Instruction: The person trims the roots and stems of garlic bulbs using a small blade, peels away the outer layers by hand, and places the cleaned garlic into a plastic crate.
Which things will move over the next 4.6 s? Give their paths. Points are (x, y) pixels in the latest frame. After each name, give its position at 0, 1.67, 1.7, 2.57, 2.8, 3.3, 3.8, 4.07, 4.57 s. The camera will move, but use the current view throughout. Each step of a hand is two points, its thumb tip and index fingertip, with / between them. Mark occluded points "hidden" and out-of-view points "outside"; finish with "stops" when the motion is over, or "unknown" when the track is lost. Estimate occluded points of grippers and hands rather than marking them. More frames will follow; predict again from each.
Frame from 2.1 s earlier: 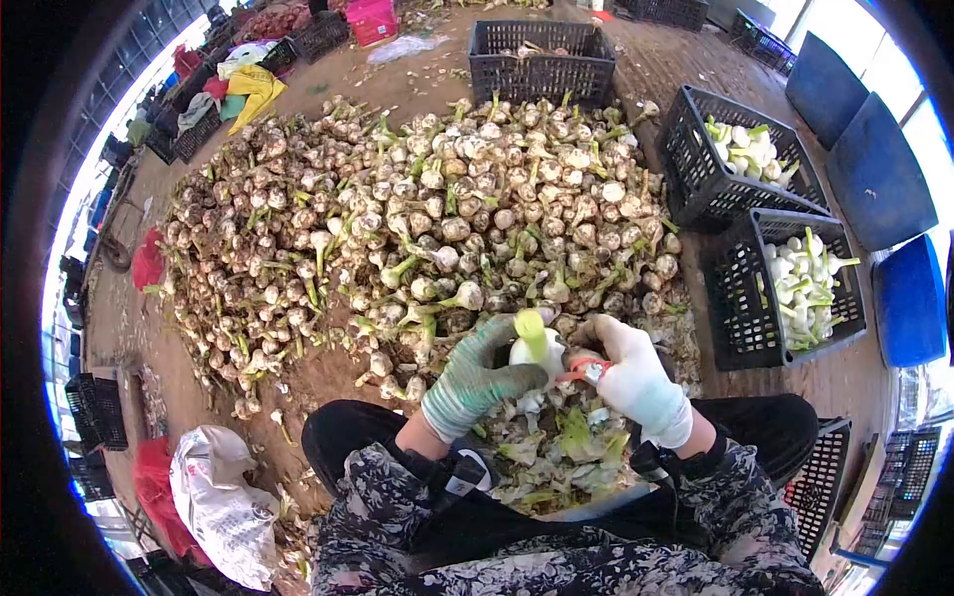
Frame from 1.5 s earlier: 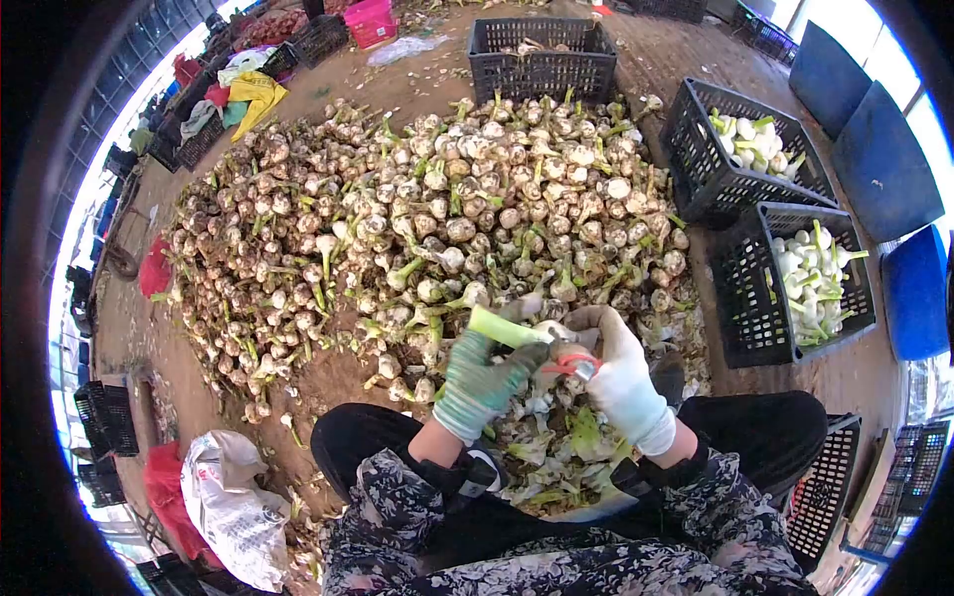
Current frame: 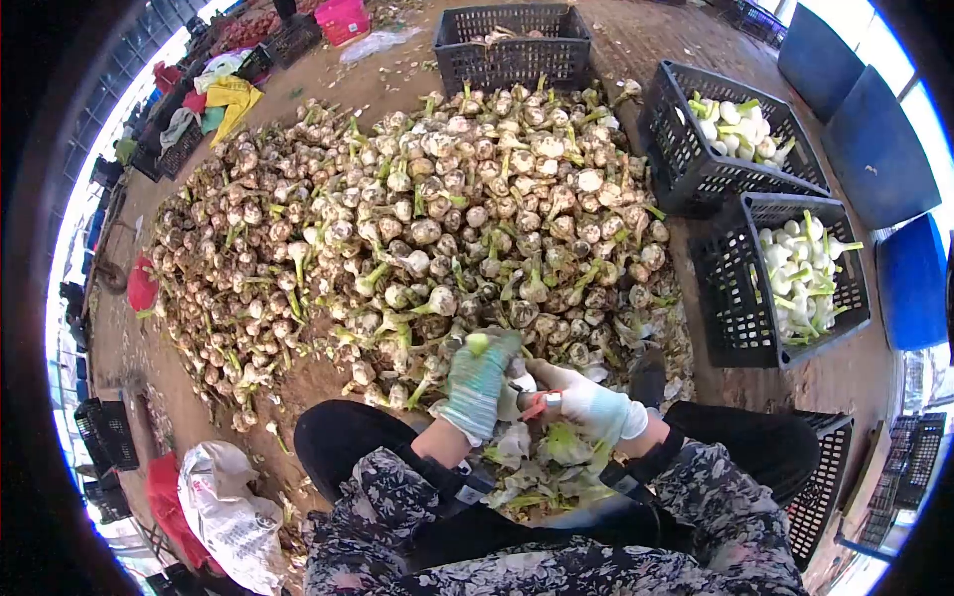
small orange-handled knife: (538, 404) (534, 366) (534, 362) (556, 384) (545, 369) (529, 394) (544, 400) (593, 387) (622, 352)
small garlic bulb with slender stem: hidden (484, 352) (481, 353) (483, 358) (494, 366) (507, 356) (488, 379) (485, 387) (483, 392)
left hand: (510, 335)/(512, 342) (480, 355)/(480, 321) (486, 364)/(480, 322) (491, 390)/(470, 316) (510, 391)/(475, 327) (489, 335)/(500, 332) (471, 359)/(493, 354) (444, 349)/(511, 366) (484, 414)/(506, 357)
right hand: (523, 401)/(517, 363) (518, 396)/(513, 356) (514, 399)/(506, 359) (533, 405)/(524, 370) (530, 386)/(525, 358) (518, 384)/(524, 364) (531, 398)/(522, 356) (576, 397)/(558, 358) (586, 376)/(584, 353)

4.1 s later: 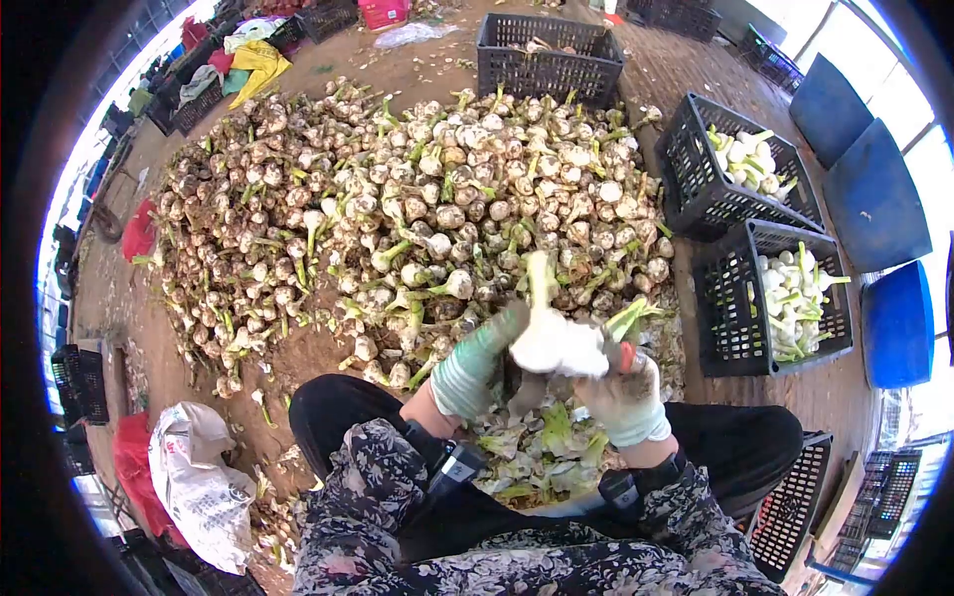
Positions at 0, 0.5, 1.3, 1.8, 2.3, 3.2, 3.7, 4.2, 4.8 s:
small orange-handled knife: (625, 358) (641, 338) (573, 393) (598, 377) (608, 357) (606, 370) (564, 367) (570, 391) (541, 360)
small garlic bulb with slender stem: (540, 341) (537, 347) (546, 359) (546, 365) (540, 363) (548, 370) (501, 340) (488, 341) hidden
left hand: (513, 299)/(561, 328) (544, 362)/(554, 320) (568, 387)/(558, 323) (564, 397)/(558, 330) (565, 388)/(560, 335) (562, 395)/(561, 313) (486, 305)/(500, 278) (479, 308)/(508, 275) (419, 264)/(431, 264)
right hand: (610, 365)/(594, 330) (607, 356)/(605, 337) (582, 370)/(585, 354) (582, 369)/(576, 360) (600, 351)/(593, 341) (591, 358)/(576, 330) (554, 364)/(556, 353) (565, 386)/(564, 368) (542, 358)/(535, 336)

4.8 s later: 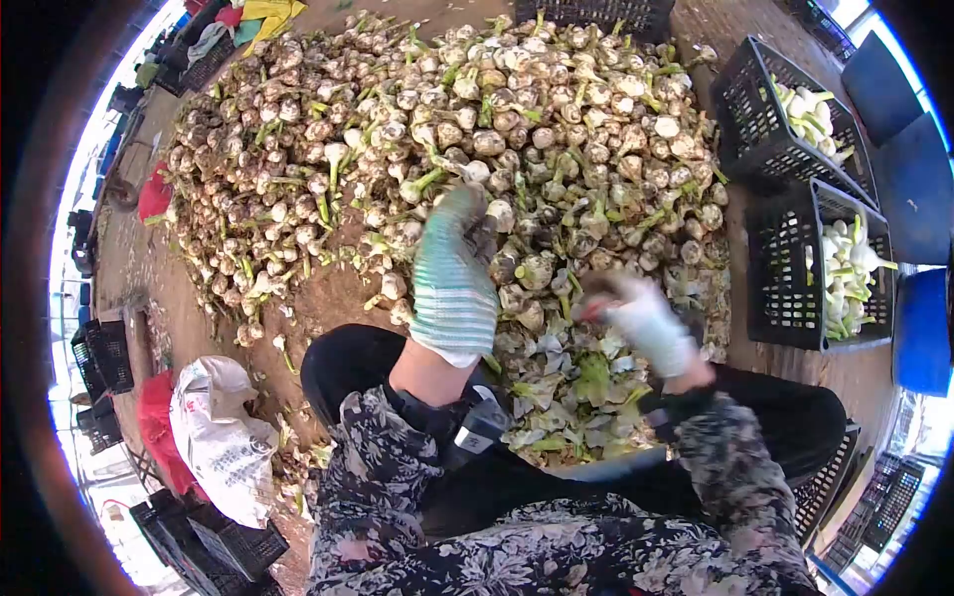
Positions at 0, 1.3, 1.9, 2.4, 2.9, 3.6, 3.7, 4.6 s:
small orange-handled knife: (593, 308) (648, 296) (630, 311) (660, 329) (661, 337) hidden hidden (633, 377)
round garlic bulb with short green stem: hidden (597, 277) (589, 276) (607, 320) (615, 316) (605, 356) (600, 349) (591, 350)
left hand: (456, 190)/(471, 191) (609, 307)/(579, 227) (568, 262)/(582, 246) (603, 302)/(609, 260) (643, 341)/(618, 254) (616, 375)/(624, 312) (609, 372)/(616, 301) (606, 367)/(602, 265)
right hand: (595, 306)/(588, 279) (645, 289)/(633, 275) (629, 305)/(634, 263) (649, 323)/(644, 282) (671, 307)/(666, 280) (634, 339)/(628, 318) (648, 359)/(635, 336) (631, 360)/(638, 338)

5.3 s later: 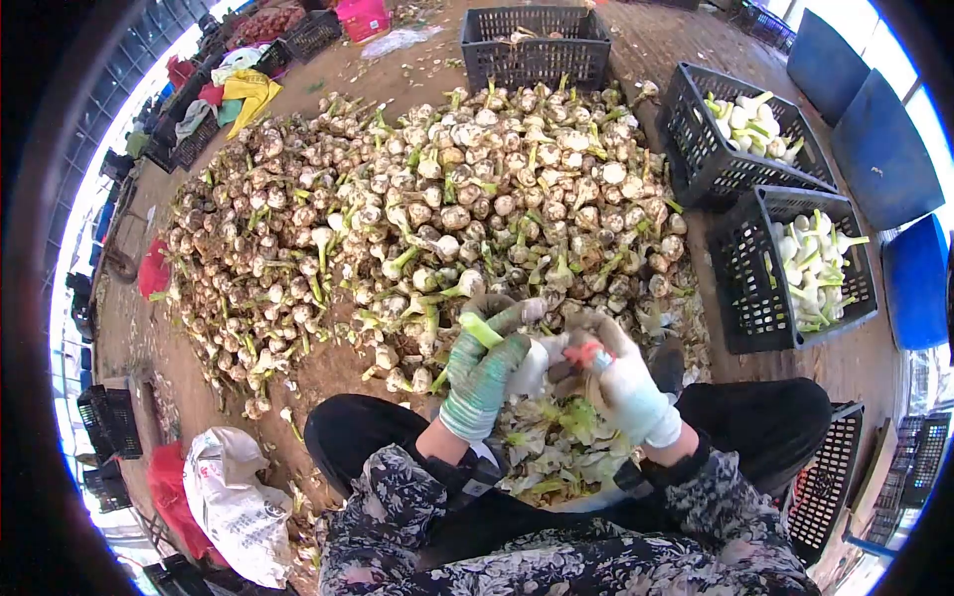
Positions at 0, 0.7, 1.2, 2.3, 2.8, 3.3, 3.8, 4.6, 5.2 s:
small orange-handled knife: (587, 355) (562, 370) (585, 370) (548, 381) (577, 357) (580, 340) (584, 322) (577, 354) (607, 368)
round garlic bulb with short green stem: (523, 365) (515, 354) (508, 329) (519, 342) (561, 342) hidden hidden hidden hidden
large garlic bulb with pale stem: hidden hidden hidden hidden hidden hidden (521, 316) (524, 328) (526, 362)
left hand: (523, 335)/(512, 297) (492, 311)/(523, 306) (465, 290)/(494, 298) (492, 302)/(509, 312) (496, 300)/(532, 320) (439, 291)/(447, 297) (533, 330)/(517, 299) (503, 319)/(523, 300) (504, 368)/(547, 342)
right hand: (571, 341)/(568, 326) (561, 367)/(551, 322) (572, 355)/(582, 336) (540, 379)/(529, 357) (556, 349)/(554, 313) (524, 338)/(519, 323) (553, 343)/(557, 299) (557, 336)/(560, 305) (586, 369)/(570, 329)

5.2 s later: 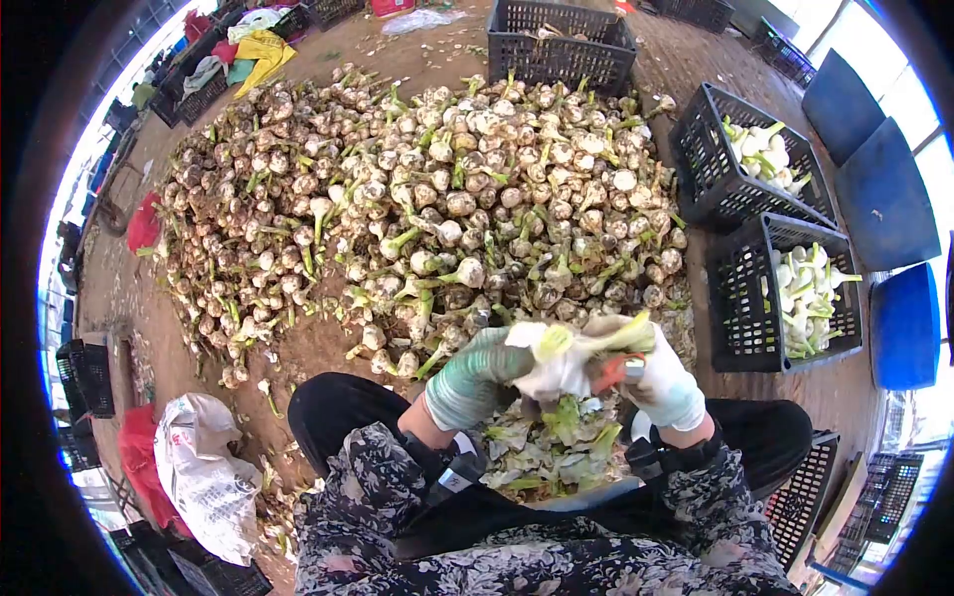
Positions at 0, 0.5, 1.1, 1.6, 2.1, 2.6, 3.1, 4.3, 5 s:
small orange-handled knife: (619, 371) (606, 355) (620, 349) (631, 345) (618, 355) (637, 361) (617, 340) (583, 369) (583, 369)
large garlic bulb with pale stem: (540, 358) (525, 314) (541, 349) (540, 351) (542, 360) (545, 366) (532, 355) (518, 345) (480, 312)
left hand: (523, 361)/(560, 340) (555, 332)/(505, 269) (553, 375)/(558, 302) (564, 370)/(560, 302) (563, 369)/(554, 306) (560, 373)/(564, 307) (572, 362)/(561, 301) (501, 308)/(526, 299) (459, 270)/(488, 266)
right hand: (600, 370)/(583, 328) (599, 351)/(593, 313) (592, 405)/(587, 392) (618, 346)/(605, 333) (603, 344)/(596, 349) (625, 358)/(604, 343) (611, 327)/(602, 317) (568, 356)/(580, 315) (565, 431)/(573, 414)

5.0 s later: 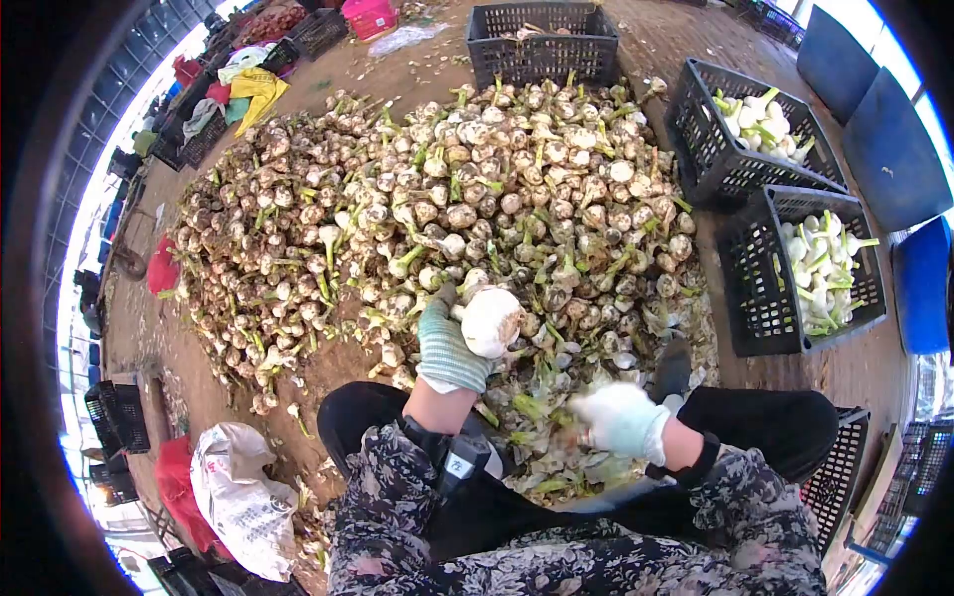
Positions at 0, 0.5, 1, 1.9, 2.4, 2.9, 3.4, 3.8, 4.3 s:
small orange-handled knife: (576, 374) (577, 374) (558, 315) (527, 382) (564, 345) (575, 344) stops
large garlic bulb with pale stem: (492, 320) (508, 335) (591, 248) (729, 90) stops
garlic bulb with withered brownish stem: hidden hidden hidden (511, 332) (527, 349) (527, 346) (537, 337) (544, 325) (532, 321)
left hand: (450, 286)/(478, 279) (467, 286)/(490, 301) (429, 287)/(436, 284) (473, 309)/(523, 318) (544, 379)/(513, 311) (553, 381)/(511, 300) (562, 373)/(528, 295) (513, 307)/(532, 294) (531, 316)/(528, 285)
right hand: (568, 435)/(579, 417) (543, 388)/(544, 329) (562, 299)/(558, 286) (515, 370)/(532, 314) (557, 341)/(550, 320) (564, 381)/(553, 320) (572, 337)/(561, 308) (576, 338)/(577, 308) (576, 342)/(566, 309)

